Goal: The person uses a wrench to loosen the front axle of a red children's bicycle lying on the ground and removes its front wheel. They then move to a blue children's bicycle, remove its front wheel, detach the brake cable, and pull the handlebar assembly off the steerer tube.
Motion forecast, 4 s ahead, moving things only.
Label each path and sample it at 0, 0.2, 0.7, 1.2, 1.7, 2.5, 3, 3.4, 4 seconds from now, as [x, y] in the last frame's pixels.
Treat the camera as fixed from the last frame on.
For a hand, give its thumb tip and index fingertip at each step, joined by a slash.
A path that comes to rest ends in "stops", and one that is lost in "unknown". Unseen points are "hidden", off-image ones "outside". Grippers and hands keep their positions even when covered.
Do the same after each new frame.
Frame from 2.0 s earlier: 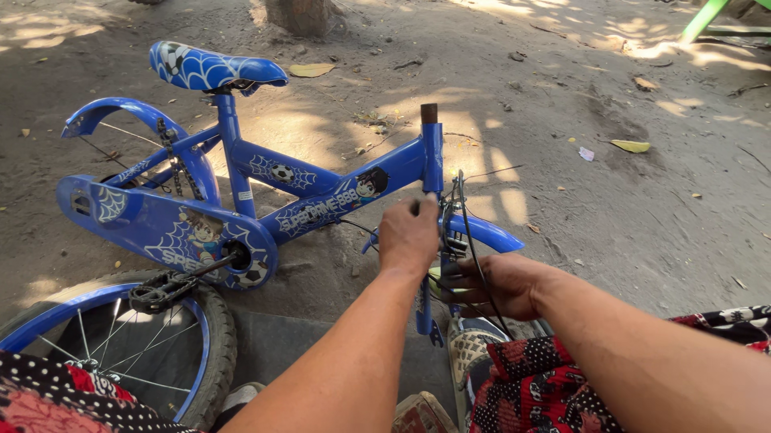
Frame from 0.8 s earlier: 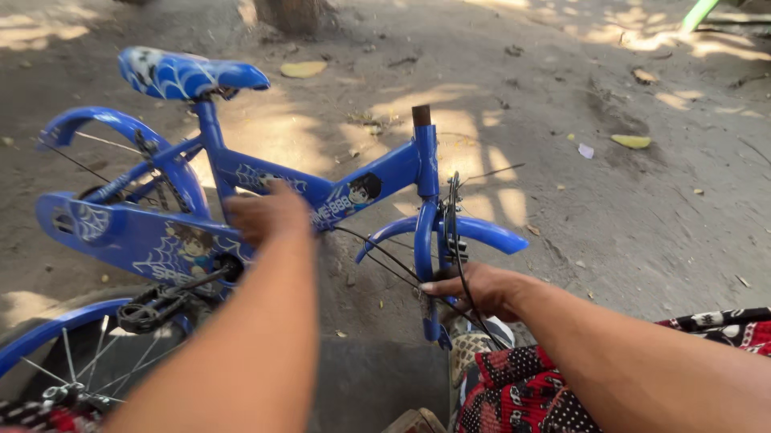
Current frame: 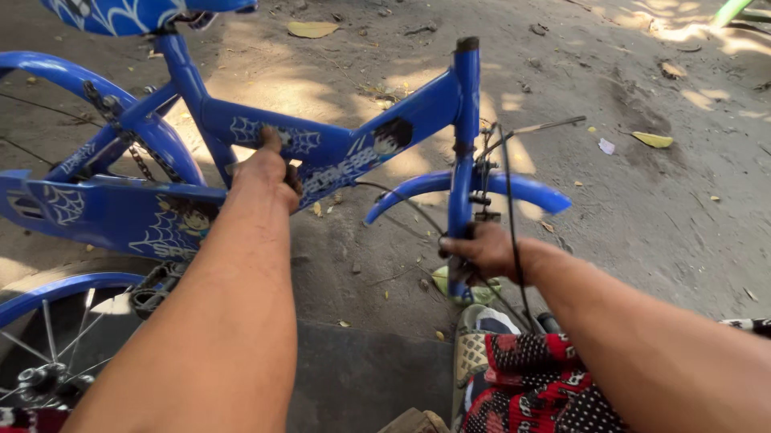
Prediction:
blue children's bicycle frame: [275, 140] [285, 130] [282, 141] [281, 146] [248, 141] [261, 158] [285, 155] [296, 152] [273, 176]
left hand: [266, 127]/[278, 149] [273, 115]/[284, 137] [276, 133]/[287, 145] [285, 168]/[291, 168] [487, 216]/[476, 227] [525, 229]/[514, 228] [540, 214]/[525, 214] [567, 211]/[534, 227] [545, 234]/[506, 258]
right hand: [446, 244]/[449, 257] [442, 246]/[447, 260] [443, 242]/[442, 247] [464, 235]/[453, 244] [492, 244]/[484, 262] [558, 264]/[534, 267] [563, 245]/[544, 252] [567, 250]/[563, 280] [548, 262]/[534, 278]

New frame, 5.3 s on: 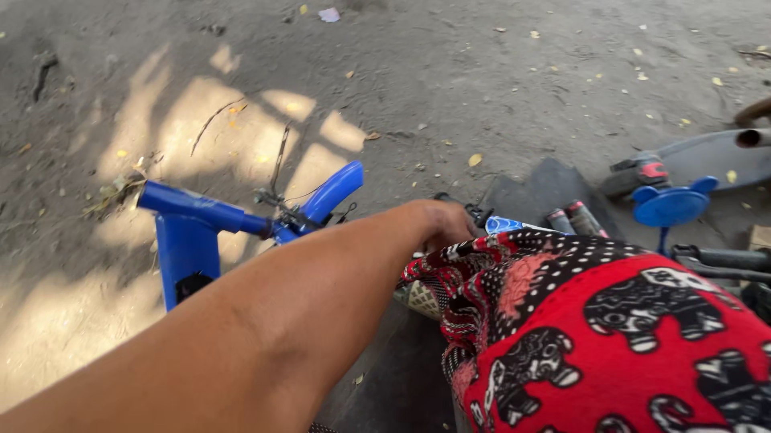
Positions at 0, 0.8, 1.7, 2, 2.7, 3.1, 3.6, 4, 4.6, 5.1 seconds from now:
black handlebar with blue pad: [578, 238] [522, 197] [293, 52] [274, 24] [269, 80] [289, 79] [203, 8] outside outside [78, 5]
left hand: [475, 255]/[470, 249] [422, 177]/[416, 176] outside/[56, 125] outside/[49, 225] [87, 270]/[98, 253] [120, 298]/[139, 295] outside [31, 334]/outside [29, 293]/outside [177, 181]/[159, 189]
right hand: [518, 218]/[519, 217] [474, 206]/[486, 178] [278, 116]/[300, 84] [252, 84]/[283, 45] [251, 142]/[281, 96] [287, 142]/[303, 96] [193, 84]/[212, 43] [115, 62]/[129, 5] [35, 56]/[93, 1] [40, 101]/[88, 42]

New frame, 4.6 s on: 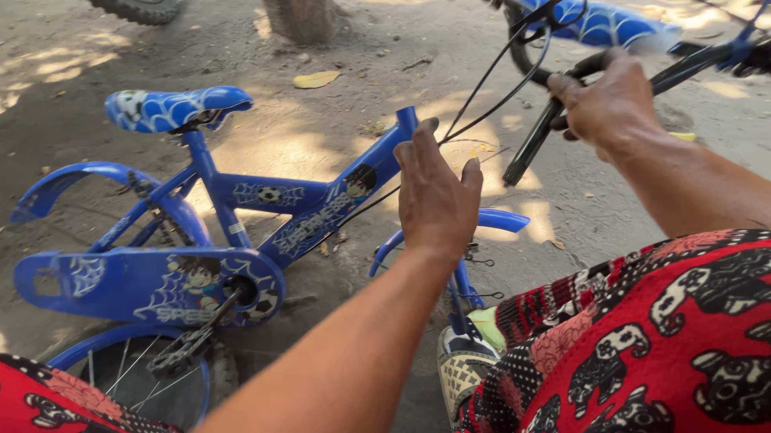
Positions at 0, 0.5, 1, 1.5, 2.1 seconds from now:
black handlebar with blue pad: [593, 58] [595, 74] [548, 88] [492, 79] [431, 47]
left hand: [482, 168]/[435, 133] [548, 164]/[518, 164] [488, 115]/[496, 161] [409, 114]/[426, 145] [416, 126]/[404, 114]
right hand: [554, 83]/[583, 73] [543, 100]/[573, 87] [546, 137]/[532, 149] [537, 79]/[517, 93] [446, 59]/[439, 53]

